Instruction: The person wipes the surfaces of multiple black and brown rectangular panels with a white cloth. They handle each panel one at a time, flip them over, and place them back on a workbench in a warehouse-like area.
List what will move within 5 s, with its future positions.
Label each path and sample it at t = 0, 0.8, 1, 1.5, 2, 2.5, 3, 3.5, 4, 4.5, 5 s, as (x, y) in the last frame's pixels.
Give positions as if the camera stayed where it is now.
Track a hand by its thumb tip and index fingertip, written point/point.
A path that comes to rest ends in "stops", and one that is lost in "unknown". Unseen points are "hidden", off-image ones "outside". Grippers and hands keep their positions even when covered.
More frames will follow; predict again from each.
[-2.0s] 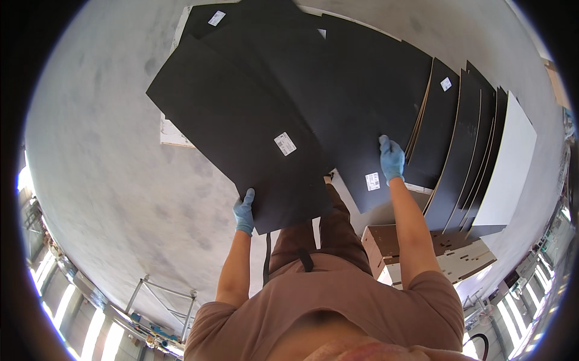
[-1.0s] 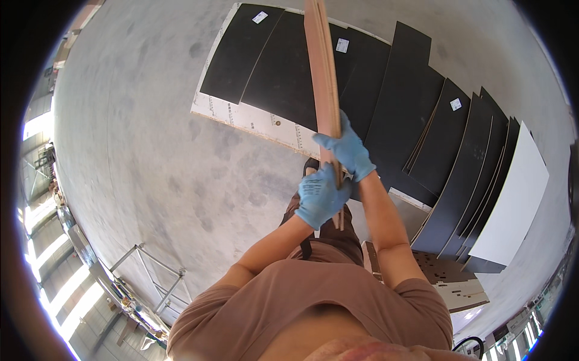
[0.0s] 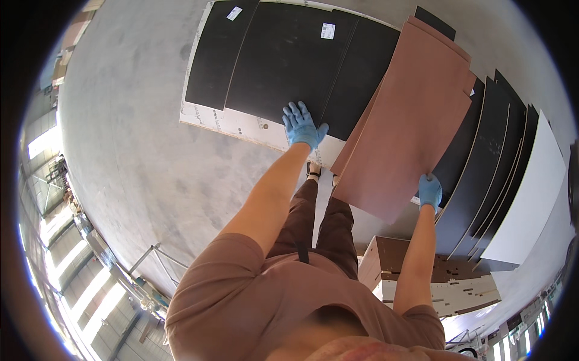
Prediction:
square black-and-brown panel: (289, 65) (285, 80) (282, 78) (285, 81) (164, 188) (230, 251) (261, 296) outside outside outside outside
left hand: (322, 126)/(299, 102) (238, 106)/(217, 97) (237, 103)/(217, 93) (259, 122)/(241, 103) (238, 122)/(240, 94) (251, 175)/(256, 164) (232, 252)/(241, 234) (271, 314)/(286, 311) (294, 351)/(300, 350) (276, 357)/(278, 356) (292, 360)/(292, 360)
right hand: (423, 176)/(427, 175) (317, 155)/(332, 164) (319, 150)/(342, 163) (325, 148)/(327, 158) (257, 189)/(264, 196) (244, 230)/(252, 229) (288, 307)/(296, 299) (240, 338)/(263, 343) (292, 360)/outside (279, 352)/(278, 350) (263, 353)/(265, 349)

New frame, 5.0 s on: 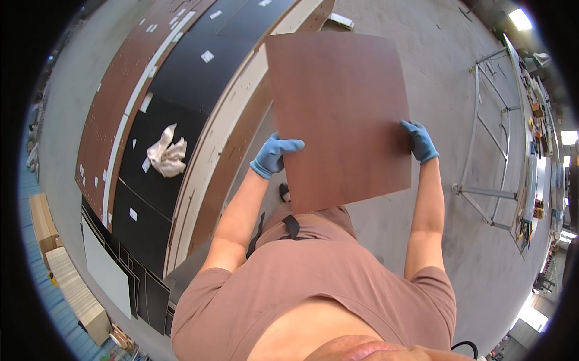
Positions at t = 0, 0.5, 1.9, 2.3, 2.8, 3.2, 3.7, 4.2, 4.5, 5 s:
square black-and-brown panel: (342, 119) (350, 37) outside outside outside outside outside outside outside outside
left hand: (299, 144)/(306, 133) (280, 22)/(305, 17) outside outside outside outside outside outside outside outside
right hand: (407, 119)/(399, 120) (414, 59)/(415, 54) outside outside outside outside outside outside outside outside

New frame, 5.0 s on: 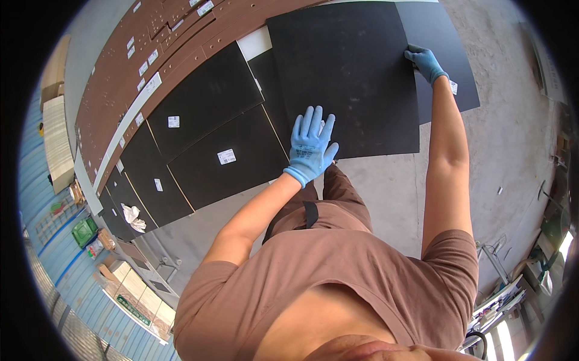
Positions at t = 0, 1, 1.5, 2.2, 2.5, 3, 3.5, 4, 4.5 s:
square black-and-brown panel: (346, 79) (323, 78) (332, 79) (331, 78) (326, 76) (330, 77) (324, 67) stops
left hand: (335, 146)/(333, 120) (330, 147)/(319, 115) (326, 144)/(314, 112) (319, 159)/(317, 126) (321, 158)/(317, 126) (324, 158)/(317, 122) (267, 185)/(234, 177) (205, 236)/(193, 236) (178, 252)/(175, 252)
right hand: (403, 51)/(401, 45) (404, 67)/(410, 58) (373, 135)/(381, 130) (368, 135)/(386, 129) (369, 134)/(385, 129) (370, 131)/(383, 124) (347, 147)/(362, 130) (199, 223)/(187, 218) (168, 244)/(166, 241)

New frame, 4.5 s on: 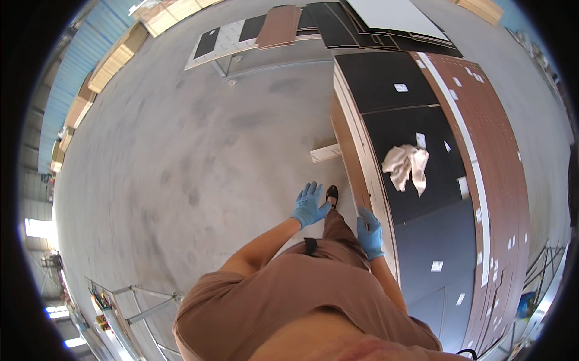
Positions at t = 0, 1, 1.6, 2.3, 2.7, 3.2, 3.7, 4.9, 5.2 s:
narrow black-and-brown panel: (206, 42) (206, 42) (206, 42) (210, 45) (212, 48) (203, 25) (232, 18) (250, 104) (247, 162)
left hand: (327, 205)/(319, 186) (231, 89)/(223, 92) (219, 60)/(212, 59) (221, 67)/(215, 63) (215, 66)/(217, 69) (206, 32)/(210, 34) (226, 33)/(232, 34) (296, 87)/(313, 77) (313, 113)/(327, 110)
right hand: (359, 218)/(360, 209) (272, 70)/(275, 74) (251, 51)/(253, 53) (227, 65)/(233, 68) (218, 66)/(222, 71) (211, 40)/(214, 40) (235, 36)/(250, 32) (226, 161)/(233, 161) (208, 218)/(216, 217)

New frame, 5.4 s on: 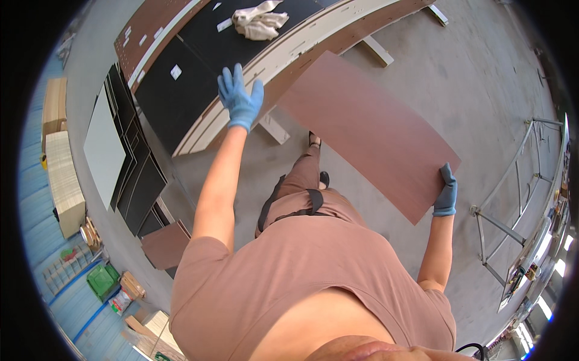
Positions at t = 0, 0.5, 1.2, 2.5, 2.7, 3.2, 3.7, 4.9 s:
narrow black-and-brown panel: (373, 134) (415, 63) (479, 57) (506, 11) hidden hidden hidden hidden
white cloth: (259, 22) (258, 20) (414, 1) (489, 9) outside outside outside outside
left hand: (259, 83)/(237, 67) (260, 21)/(251, 17) outside (486, 11)/(488, 9) outside outside outside outside
right hand: (446, 166)/(437, 158) (470, 128)/(461, 121) (509, 114)/(501, 109) (520, 41)/(516, 39) (523, 35)/(519, 34) unknown

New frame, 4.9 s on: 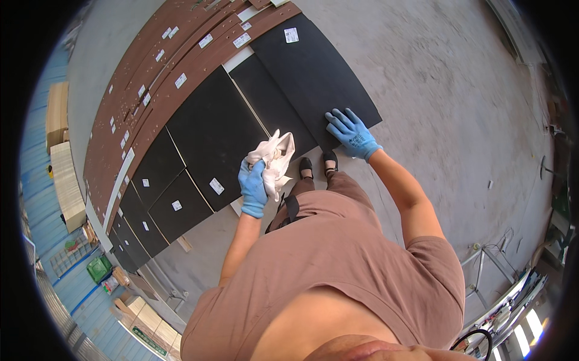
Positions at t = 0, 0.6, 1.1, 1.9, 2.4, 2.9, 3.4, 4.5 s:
narrow black-and-brown panel: (315, 79) (315, 79) (314, 82) (350, 93) (355, 103) (326, 88) (326, 86) (232, 184)
white cloth: (272, 161) (279, 159) (277, 159) (283, 159) (277, 162) (276, 176) (274, 215) (249, 240)
left hand: (262, 160)/(259, 156) (269, 156)/(268, 152) (267, 156)/(264, 152) (272, 155)/(270, 152) (267, 163)/(265, 160) (263, 179)/(260, 174) (265, 214)/(266, 209) (222, 232)/(232, 220)
right hand: (343, 146)/(330, 126) (342, 145)/(329, 127) (362, 127)/(377, 119) (422, 123)/(415, 121) (433, 88)/(429, 91) (415, 78)/(409, 80) (408, 76)/(401, 79) (275, 108)/(276, 110)

